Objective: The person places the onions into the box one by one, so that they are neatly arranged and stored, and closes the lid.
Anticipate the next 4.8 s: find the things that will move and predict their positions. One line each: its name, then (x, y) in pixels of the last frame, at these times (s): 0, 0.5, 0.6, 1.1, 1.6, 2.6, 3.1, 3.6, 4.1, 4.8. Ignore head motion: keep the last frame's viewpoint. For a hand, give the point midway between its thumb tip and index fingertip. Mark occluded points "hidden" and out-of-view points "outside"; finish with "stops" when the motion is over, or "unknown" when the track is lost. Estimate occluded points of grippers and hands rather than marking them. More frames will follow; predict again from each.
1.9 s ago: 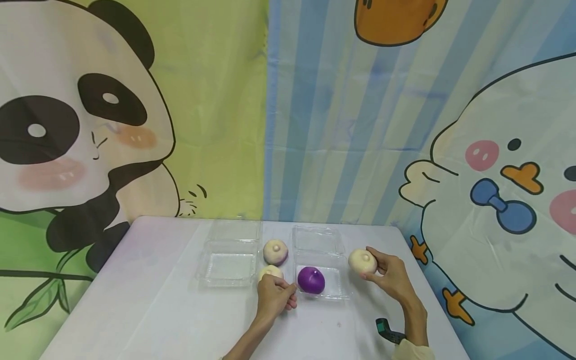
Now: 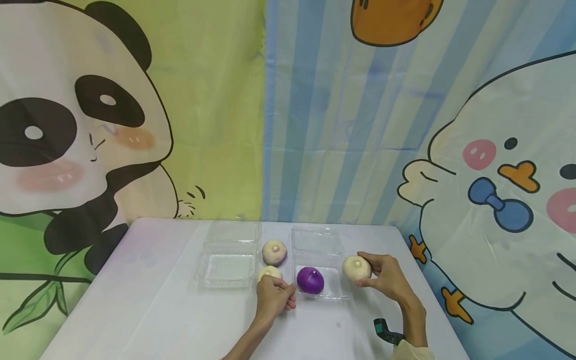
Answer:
white onion with purple base: (356, 269) (355, 271) (353, 271) (349, 272) (343, 274) (334, 279) stops
right hand: (355, 269) (353, 271) (352, 271) (348, 272) (341, 274) (331, 281) (329, 283) (329, 283) (328, 282) (330, 276)

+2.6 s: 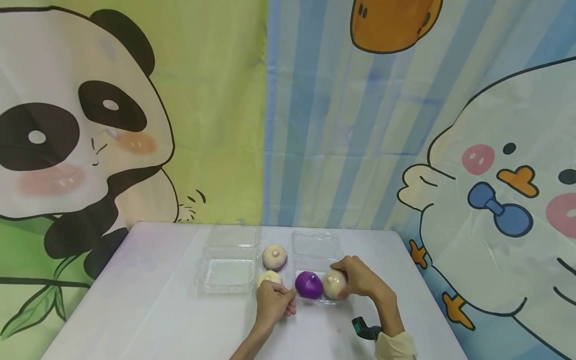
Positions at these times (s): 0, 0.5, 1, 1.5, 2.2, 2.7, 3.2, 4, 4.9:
right hand: (331, 285) (330, 288) (329, 288) (329, 287) (330, 280) (330, 261) (344, 246) (348, 243) (354, 243)

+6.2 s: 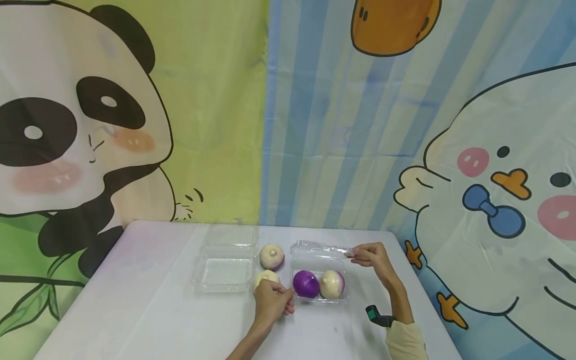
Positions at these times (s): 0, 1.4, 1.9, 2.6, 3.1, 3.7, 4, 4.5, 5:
right hand: (350, 252) (348, 267) (348, 272) (346, 276) (346, 276) (347, 274) (351, 274) (347, 296) (346, 299)

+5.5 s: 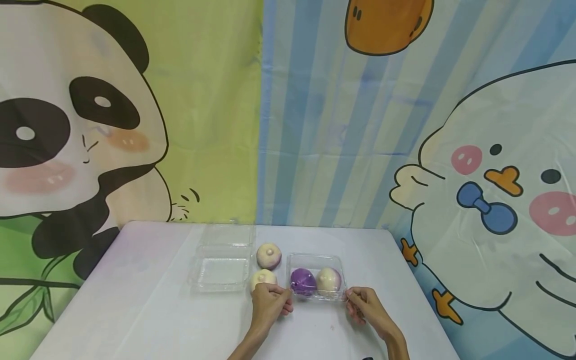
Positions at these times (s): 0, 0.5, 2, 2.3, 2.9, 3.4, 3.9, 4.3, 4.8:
white onion with purple base: (328, 281) (328, 281) (328, 281) (329, 280) (335, 272) (338, 266) stops
clear plastic clamshell box: (316, 277) (316, 278) (317, 276) (317, 276) (322, 269) (325, 263) stops
purple onion: (303, 281) (303, 281) (303, 281) (304, 280) (310, 273) (313, 267) stops
left hand: (289, 295) (288, 296) (289, 296) (290, 294) (296, 286) (301, 280) (300, 281) (299, 291) (257, 280)
right hand: (342, 299) (342, 300) (343, 299) (343, 299) (348, 290) (351, 282) (351, 282) (351, 281) (362, 269)

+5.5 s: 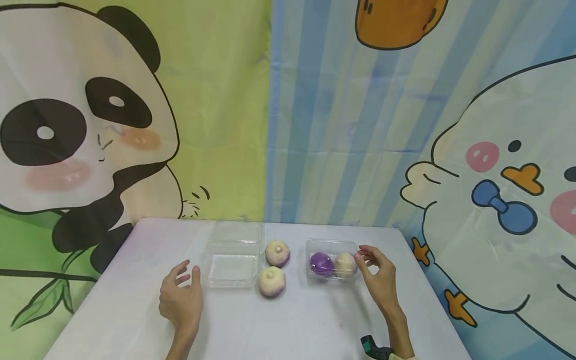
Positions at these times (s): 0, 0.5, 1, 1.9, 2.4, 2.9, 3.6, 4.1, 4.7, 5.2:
left hand: (189, 266) (195, 273) stops
right hand: (356, 254) (329, 256) (301, 261) (277, 277) (273, 282) stops

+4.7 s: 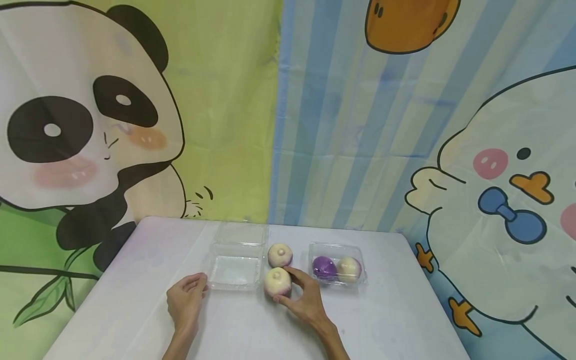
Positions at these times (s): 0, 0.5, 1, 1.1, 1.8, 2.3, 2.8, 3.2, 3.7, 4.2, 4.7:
white onion with purple base: (277, 283) (278, 282) (278, 281) (277, 281) (276, 278) (272, 277) (267, 273) (264, 271) (260, 270) (252, 269) (248, 266)
right hand: (276, 285) (276, 284) (277, 282) (277, 282) (274, 280) (271, 278) (267, 275) (264, 273) (259, 272) (251, 271) (247, 268)

